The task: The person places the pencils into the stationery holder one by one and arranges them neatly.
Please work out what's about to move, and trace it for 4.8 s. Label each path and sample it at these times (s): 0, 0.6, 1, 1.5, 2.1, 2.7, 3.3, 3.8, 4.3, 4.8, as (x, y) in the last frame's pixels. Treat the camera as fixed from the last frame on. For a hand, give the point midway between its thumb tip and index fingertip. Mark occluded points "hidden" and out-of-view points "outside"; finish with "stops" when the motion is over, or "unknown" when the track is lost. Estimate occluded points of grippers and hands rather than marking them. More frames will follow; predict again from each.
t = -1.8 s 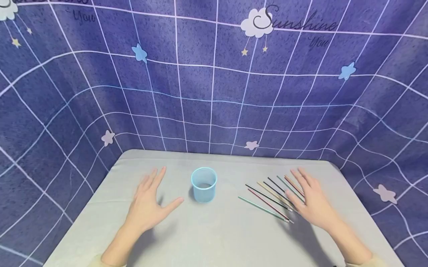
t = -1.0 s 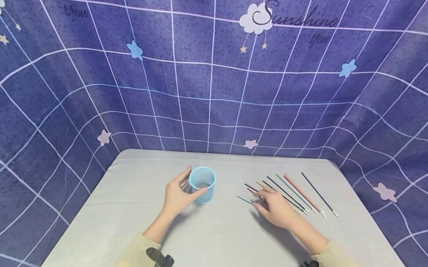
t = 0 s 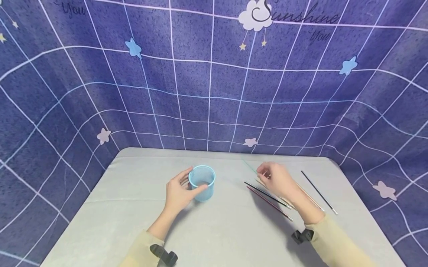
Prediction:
green pencil: (257, 174) (229, 146) (207, 155) (199, 168) (196, 168) stops
right hand: (253, 174) (224, 147) (204, 155) (195, 167) (193, 170) (194, 167) (227, 158) (253, 166) (264, 183) (262, 196)

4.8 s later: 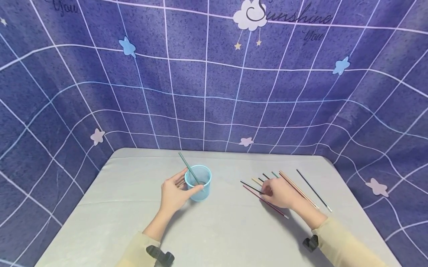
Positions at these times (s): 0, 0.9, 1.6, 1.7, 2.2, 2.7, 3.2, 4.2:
red pencil: (265, 201) (262, 194) (251, 168) (246, 164) (228, 143) (210, 146) (202, 158) (193, 166)
right hand: (258, 195) (256, 193) (245, 168) (240, 165) (223, 145) (205, 148) (198, 159) (190, 167)

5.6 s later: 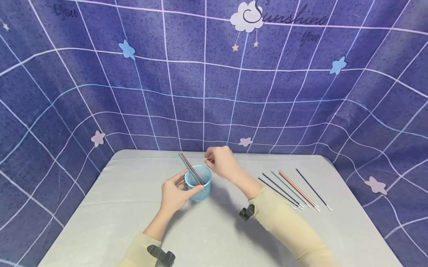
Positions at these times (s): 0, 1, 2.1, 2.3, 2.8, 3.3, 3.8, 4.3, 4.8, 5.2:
black pencil: (257, 191) (257, 191) (257, 191) (257, 191) (260, 194) (261, 181) (249, 162) (236, 154) (215, 150) (209, 154)
right hand: (201, 159) (248, 160) (254, 181) (253, 185) (253, 192) (253, 177) (242, 159) (232, 152) (211, 148) (205, 153)

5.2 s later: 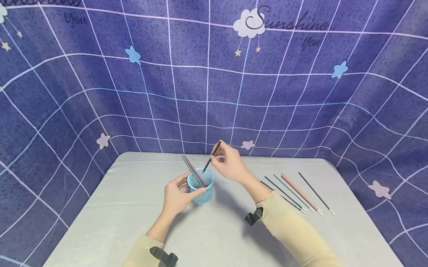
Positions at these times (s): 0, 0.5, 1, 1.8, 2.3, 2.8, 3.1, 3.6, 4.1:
black pencil: (212, 156) (208, 164) (204, 169) (198, 169) (196, 170) stops
right hand: (207, 156) (204, 163) (200, 166) (195, 168) (194, 168) (218, 157) (243, 160) (259, 179) (264, 191)

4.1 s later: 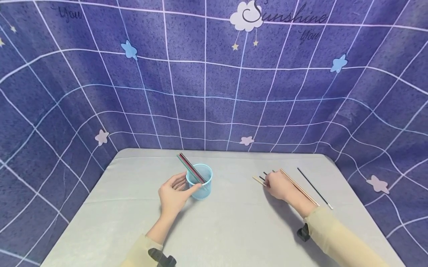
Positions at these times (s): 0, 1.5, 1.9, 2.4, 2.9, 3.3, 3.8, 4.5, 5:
yellow pencil: (265, 186) (249, 147) (228, 149) (214, 154) (211, 163) (206, 164) (200, 163) (194, 164) (194, 166)
right hand: (262, 186) (247, 145) (228, 146) (212, 153) (209, 161) (203, 163) (194, 161) (190, 162) (217, 153)

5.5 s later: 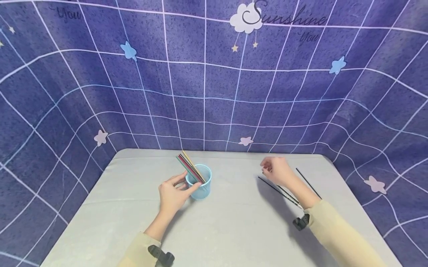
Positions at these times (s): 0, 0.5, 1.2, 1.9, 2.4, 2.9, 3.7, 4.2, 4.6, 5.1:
dark blue pencil: (279, 192) (274, 190) (268, 166) (239, 144) (216, 151) (206, 161) (197, 164) stops
right hand: (258, 167) (269, 188) (262, 167) (236, 146) (214, 150) (205, 161) (193, 164) (203, 160) (238, 153) (267, 174)

